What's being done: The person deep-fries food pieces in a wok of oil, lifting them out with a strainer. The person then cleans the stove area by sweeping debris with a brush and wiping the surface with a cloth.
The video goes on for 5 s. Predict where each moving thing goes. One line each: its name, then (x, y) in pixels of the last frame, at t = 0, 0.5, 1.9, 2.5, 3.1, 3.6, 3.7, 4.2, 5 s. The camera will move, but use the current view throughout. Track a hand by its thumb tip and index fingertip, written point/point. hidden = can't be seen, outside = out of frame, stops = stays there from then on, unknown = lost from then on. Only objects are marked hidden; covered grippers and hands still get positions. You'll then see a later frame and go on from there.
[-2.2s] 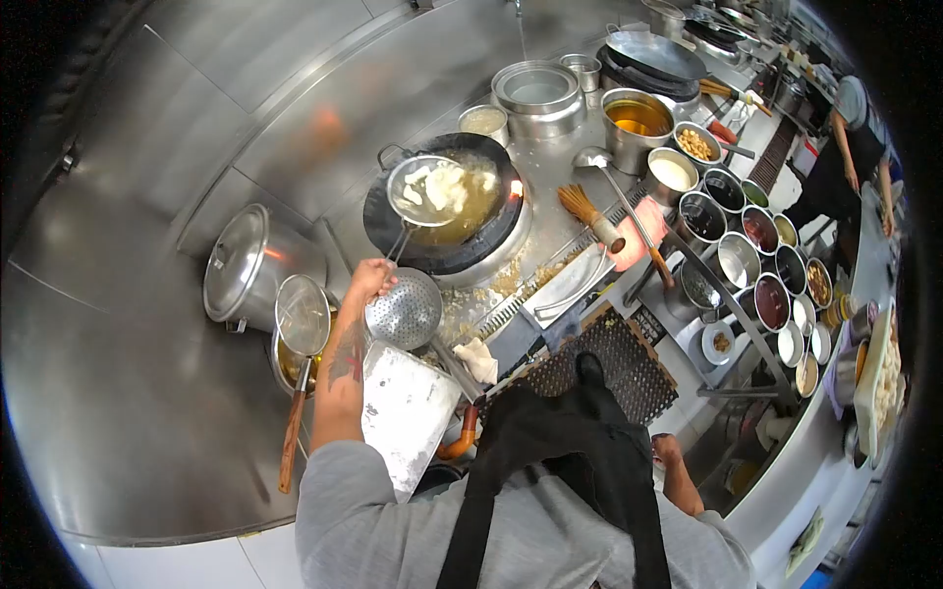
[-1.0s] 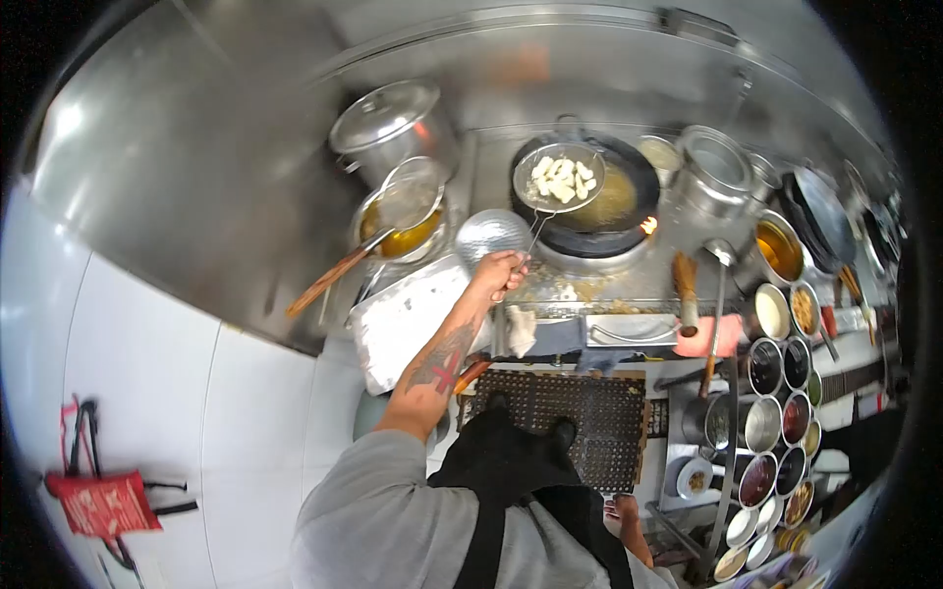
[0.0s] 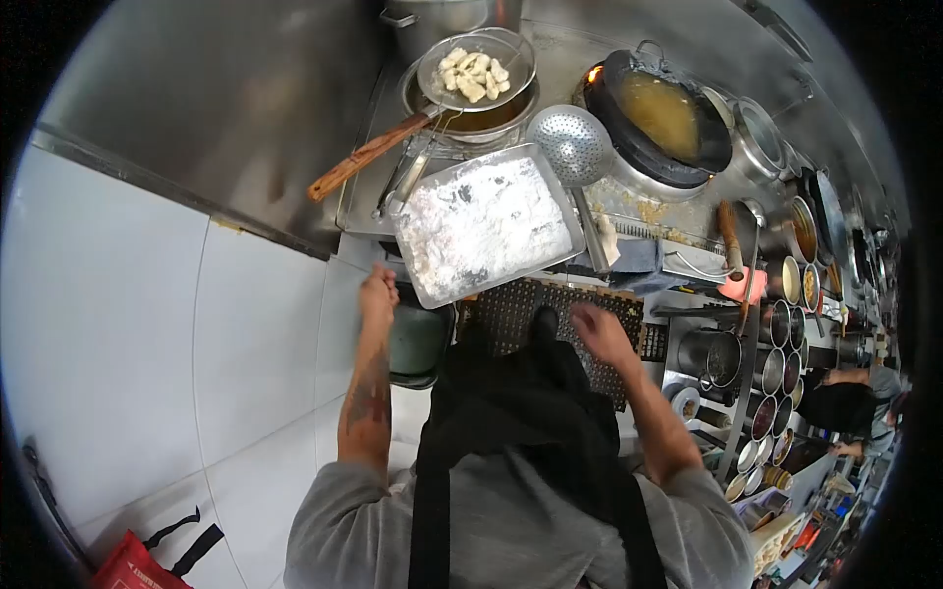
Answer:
left hand: (380, 261)/(394, 274) (433, 297)/(434, 302) (426, 303)/(431, 308) (422, 310)/(426, 313) (439, 347)/(440, 353) (424, 297)/(432, 302) stops
right hand: (577, 322)/(576, 311) (469, 250)/(462, 228) (488, 198)/(476, 188) (510, 205)/(510, 193) (680, 116)/(679, 118) (505, 180)/(496, 166) (456, 214)/(447, 200) (458, 208)/(447, 194) (663, 102)/(664, 100)

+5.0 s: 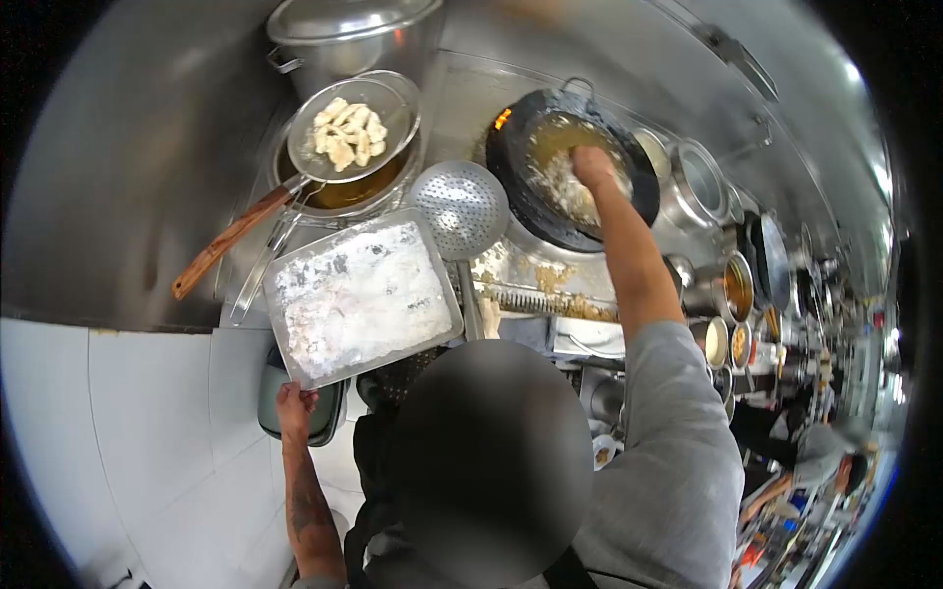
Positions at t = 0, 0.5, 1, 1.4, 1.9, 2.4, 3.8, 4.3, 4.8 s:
rectangular metal tray of flour: (362, 299) (362, 299) (362, 299) (362, 299) (362, 299) (362, 299) (362, 299) (367, 295) (377, 415)
left hand: (295, 379)/(301, 386) (283, 389)/(297, 394) (269, 431)/(279, 436) (295, 430)/(304, 437) (320, 438)/(325, 443) (289, 399)/(301, 406) (311, 425)/(319, 430) (297, 353)/(309, 349) (291, 454)/(295, 443)
right hand: (577, 157)/(580, 154) (348, 296)/(336, 266) (332, 307)/(323, 289) (418, 228)/(421, 203) (578, 146)/(592, 131) (303, 322)/(293, 303) (607, 146)/(615, 128) (663, 361)/(668, 354) outside/(637, 587)

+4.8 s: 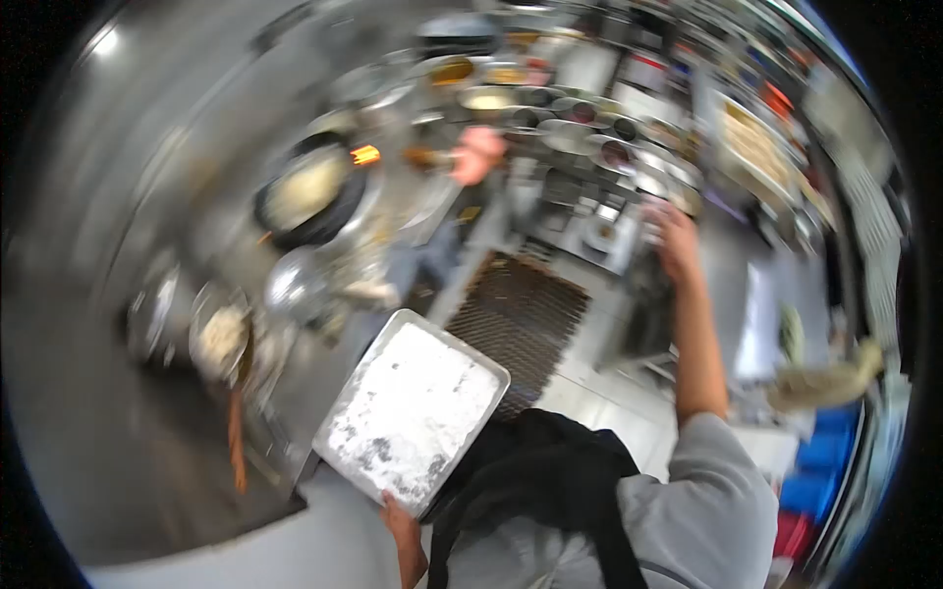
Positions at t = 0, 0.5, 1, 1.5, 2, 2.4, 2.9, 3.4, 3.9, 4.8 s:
rectangular metal tray of flour: (413, 412) (677, 303) (752, 326) (752, 326) hidden hidden hidden hidden hidden hidden
long steel ladle with wooden handle: (445, 134) (445, 134) (445, 134) (440, 125) (347, 98) (365, 96) (358, 101) (358, 91) (363, 97) (428, 117)
left hand: (387, 490)/(392, 487) (664, 336)/(665, 342) (610, 223)/(603, 239) (479, 125)/(480, 131) (369, 93)/(367, 97) (368, 76)/(376, 77) (370, 74)/(374, 81) (378, 79)/(378, 82) (367, 74)/(378, 77) (457, 118)/(472, 119)
right hand: (654, 208)/(650, 200) (784, 338)/(779, 324) (759, 290)/(753, 281) (606, 136)/(604, 136) (472, 95)/(469, 97) (417, 94)/(415, 98) (390, 119)/(390, 122) (415, 128)/(413, 131) (399, 111)/(399, 114) (438, 110)/(434, 118)

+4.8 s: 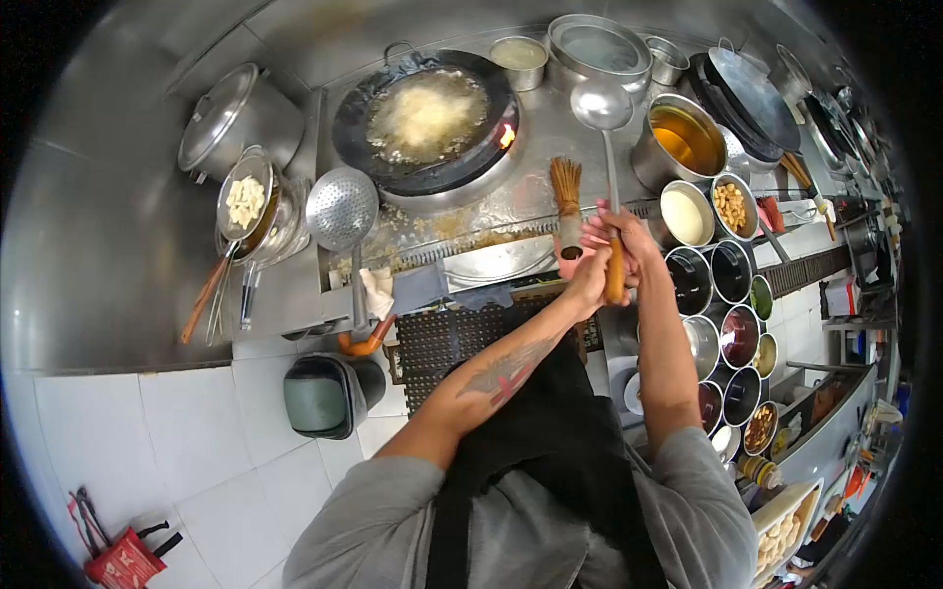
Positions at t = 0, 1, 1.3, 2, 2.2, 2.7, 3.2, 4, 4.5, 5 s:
wire mesh strainer with metal handle: (245, 200) (247, 200) (262, 188) (651, 142) (787, 474) (811, 547) (821, 462) (377, 69) (354, 107) (369, 120)
batch of pale fried food pieces: (245, 200) (247, 198) (262, 186) (655, 147) (786, 477) (775, 575) hidden hidden hidden hidden
left hand: (609, 250)/(623, 269) (200, 322)/(202, 322) (215, 317)/(220, 320) (313, 474)/(343, 460) outside outside (609, 583)/(610, 584) (289, 152)/(291, 151) (283, 176)/(284, 181) (282, 221)/(285, 228)
right hand: (607, 206)/(596, 205) (498, 208)/(502, 192) (391, 318)/(401, 303) (444, 472)/(455, 465) (461, 543)/(474, 534) (415, 562)/(417, 559) (463, 561)/(465, 557) (503, 489)/(503, 486) (553, 455)/(548, 456) (563, 391)/(565, 386)

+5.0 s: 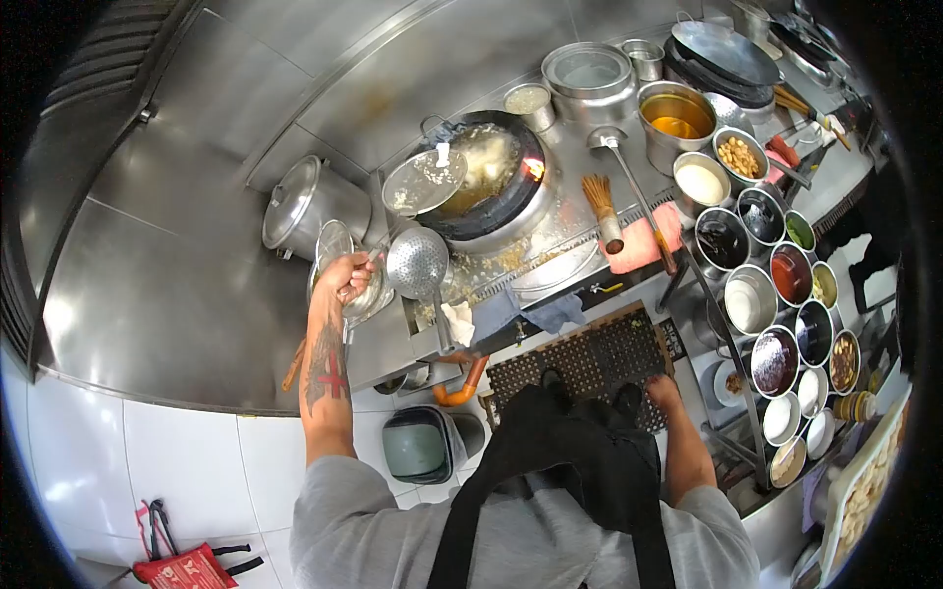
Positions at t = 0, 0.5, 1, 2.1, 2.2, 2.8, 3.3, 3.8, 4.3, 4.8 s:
wire mesh strainer with metal handle: (423, 184) (375, 171) (370, 209) (433, 168) (440, 168) (418, 169) (369, 161) (412, 191) (367, 168) (393, 183)
left hand: (366, 255)/(370, 259) (342, 230)/(349, 230) (355, 259)/(352, 258) (406, 238)/(410, 238) (410, 235)/(414, 235) (395, 230)/(399, 228) (357, 223)/(359, 228) (373, 251)/(374, 251) (366, 220)/(363, 228) (366, 257)/(370, 261)
right hand: (647, 388)/(648, 384) (553, 331)/(568, 321) (564, 307)/(582, 308) (608, 327)/(611, 325) (603, 305)/(607, 303) (625, 282)/(617, 280) (661, 370)/(656, 374) (666, 336)/(662, 336) (665, 339)/(662, 342) (675, 372)/(670, 372)

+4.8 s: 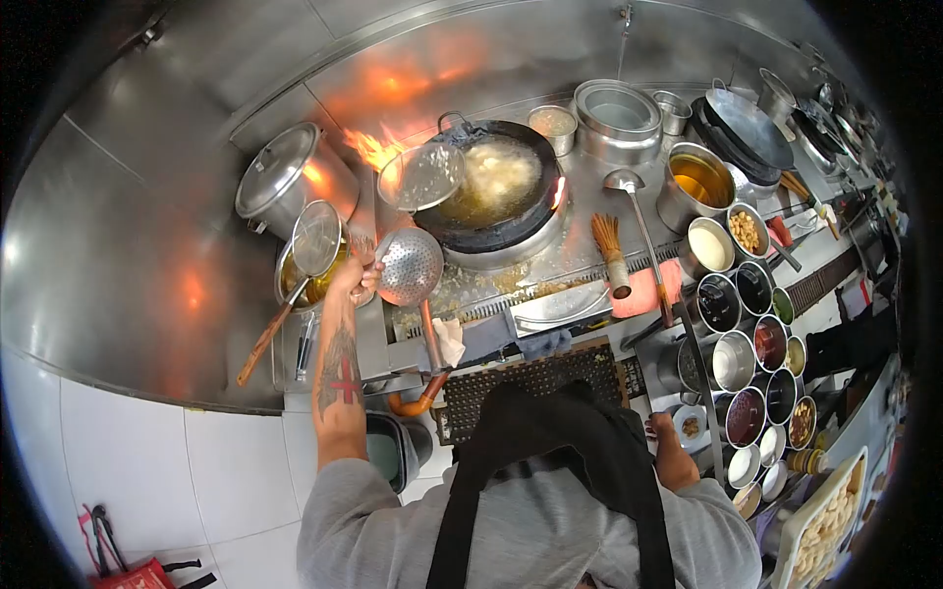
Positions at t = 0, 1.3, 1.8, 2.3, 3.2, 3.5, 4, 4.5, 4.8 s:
wire mesh strainer with metal handle: (420, 178) (508, 122) (510, 152) (501, 180) (552, 123) (587, 120) (539, 109) (491, 194) (513, 174)
left hand: (370, 256)/(375, 260) (537, 392)/(541, 411) (545, 345)/(532, 348) (487, 483)/(491, 488) (466, 488)/(471, 490) (476, 493)/(481, 494) (479, 496)/(481, 496) (513, 521)/(504, 523) (476, 510)/(482, 512)
right hand: (651, 415)/(645, 414) (564, 187)/(567, 199) (568, 187)/(562, 188) (573, 212)/(566, 216) (596, 177)/(592, 186) (617, 187)/(613, 190) (603, 173)/(602, 163) (554, 214)/(554, 215) (579, 217)/(573, 220)

